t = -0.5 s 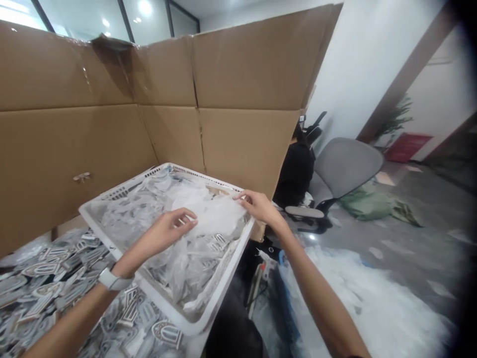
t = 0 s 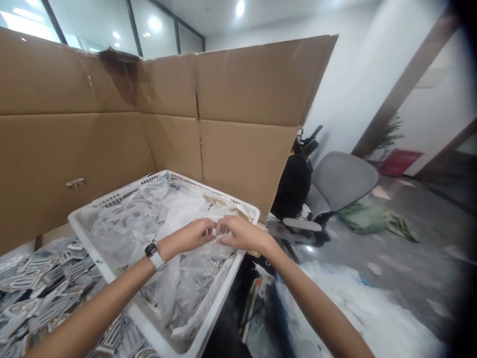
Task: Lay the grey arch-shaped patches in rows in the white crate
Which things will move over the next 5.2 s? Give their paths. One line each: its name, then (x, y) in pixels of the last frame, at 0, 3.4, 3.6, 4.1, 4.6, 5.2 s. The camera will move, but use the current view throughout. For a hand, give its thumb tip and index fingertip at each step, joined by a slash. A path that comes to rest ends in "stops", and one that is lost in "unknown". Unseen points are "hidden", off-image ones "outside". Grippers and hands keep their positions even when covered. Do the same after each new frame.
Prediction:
white translucent tissue sheet: (209, 242) (155, 254) stops
right hand: (221, 238)/(219, 233) outside outside outside outside (38, 203)/outside

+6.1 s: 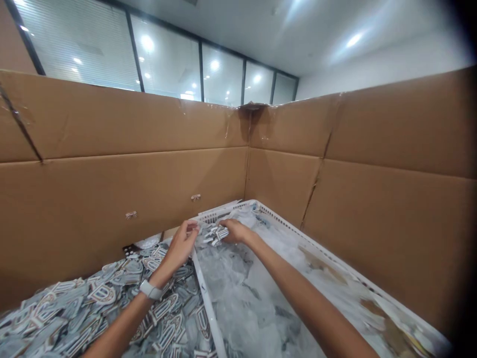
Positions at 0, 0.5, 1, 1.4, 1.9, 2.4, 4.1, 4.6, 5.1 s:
handful of grey arch-shaped patches: (215, 234) (227, 235) (220, 239) (227, 237) (229, 240) (232, 244) (237, 237) stops
handful of grey arch-shaped patches: hidden hidden hidden hidden hidden hidden (115, 277) (86, 314) (100, 302)
left hand: (198, 227)/(198, 224) (206, 240)/(209, 234) (215, 256)/(221, 251) (216, 257)/(217, 264) (217, 269)/(223, 274) (219, 273)/(225, 277) (113, 296)/(127, 261) (75, 352)/(118, 287) (90, 323)/(127, 275)
right hand: (224, 240)/(218, 230) (249, 219)/(250, 208) (223, 235)/(222, 229) (239, 223)/(240, 221) (233, 229)/(237, 228) (236, 241)/(238, 237) (249, 273)/(243, 262) (248, 271)/(243, 268) (248, 270)/(244, 269)

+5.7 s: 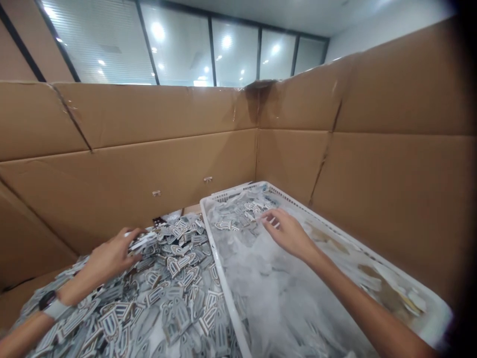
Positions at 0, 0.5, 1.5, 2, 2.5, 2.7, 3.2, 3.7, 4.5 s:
handful of grey arch-shaped patches: (145, 241) (205, 212) (302, 262) (297, 228) (280, 230) (274, 241) (275, 263) (273, 261) (278, 266)
left hand: (138, 251)/(142, 232) (204, 225)/(209, 199) (304, 255)/(293, 263) (292, 207)/(295, 219) (276, 223)/(270, 221) (266, 233)/(258, 232) (253, 274)/(254, 273) (242, 245)/(242, 250) (276, 258)/(272, 243)
right hand: (265, 219)/(261, 219) (302, 200)/(298, 199) (317, 198)/(312, 198) (290, 203)/(283, 215) (288, 214)/(290, 217) (292, 219)/(291, 217) (277, 228)/(275, 224) (293, 230)/(285, 225) (285, 220)/(279, 217)

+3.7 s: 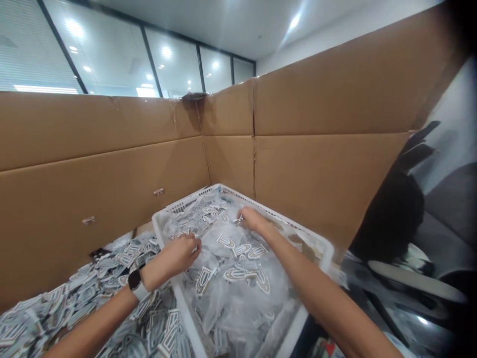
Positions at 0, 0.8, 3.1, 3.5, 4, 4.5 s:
handful of grey arch-shaped patches: (227, 256) (233, 259) (239, 263) stops
left hand: (197, 251)/(199, 255) (230, 253)/(228, 240) outside outside unknown
right hand: (244, 223)/(237, 220) (235, 216)/(230, 215) (220, 222)/(217, 224) (222, 218)/(218, 221) (230, 213)/(224, 217) (233, 211)/(226, 215)

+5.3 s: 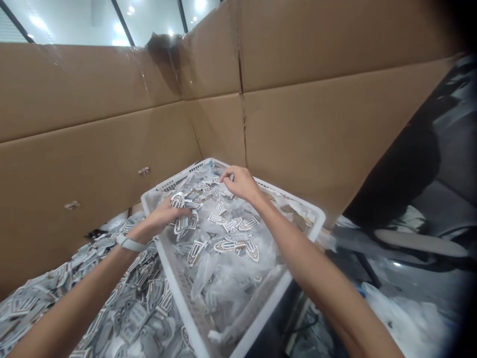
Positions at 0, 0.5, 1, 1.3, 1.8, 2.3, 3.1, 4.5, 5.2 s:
handful of grey arch-shaped patches: (183, 207) (212, 185) (266, 198) (263, 203) (229, 211) (222, 241) (170, 198) hidden hidden
left hand: (191, 212)/(194, 202) (225, 194)/(226, 181) (273, 208)/(279, 194) (273, 216)/(276, 206) (244, 220)/(242, 222) (235, 248)/(235, 255) (176, 201)/(176, 205) (156, 256)/(165, 245) (201, 252)/(206, 249)
right hand: (227, 179)/(220, 183) (251, 160)/(242, 162) (313, 231)/(304, 229) (306, 239)/(295, 237) (304, 242)/(293, 242) (305, 244)/(294, 243) (305, 242)/(297, 245) (240, 242)/(226, 234) (236, 212)/(231, 205)

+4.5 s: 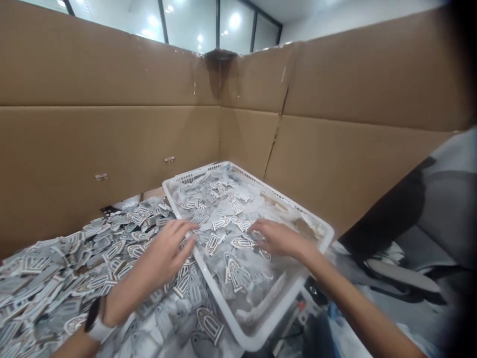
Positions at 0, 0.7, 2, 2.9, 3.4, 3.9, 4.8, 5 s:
white translucent tissue sheet: (242, 259) (242, 259) (242, 259) (250, 270) (243, 265) (248, 269) (232, 258) (232, 258)
left hand: (194, 236)/(198, 229) (217, 244)/(222, 243) (228, 263)/(235, 261) (225, 269)/(233, 251) (223, 259)/(226, 244) (224, 266)/(233, 253) (227, 229)/(226, 219) (226, 227)/(224, 219)
right hand: (261, 240)/(249, 231) (254, 214)/(249, 207) (249, 242)/(249, 233) (260, 266)/(254, 260) (244, 294)/(244, 289) (248, 271)/(237, 251) (230, 301)/(246, 290) (232, 302)/(245, 291)

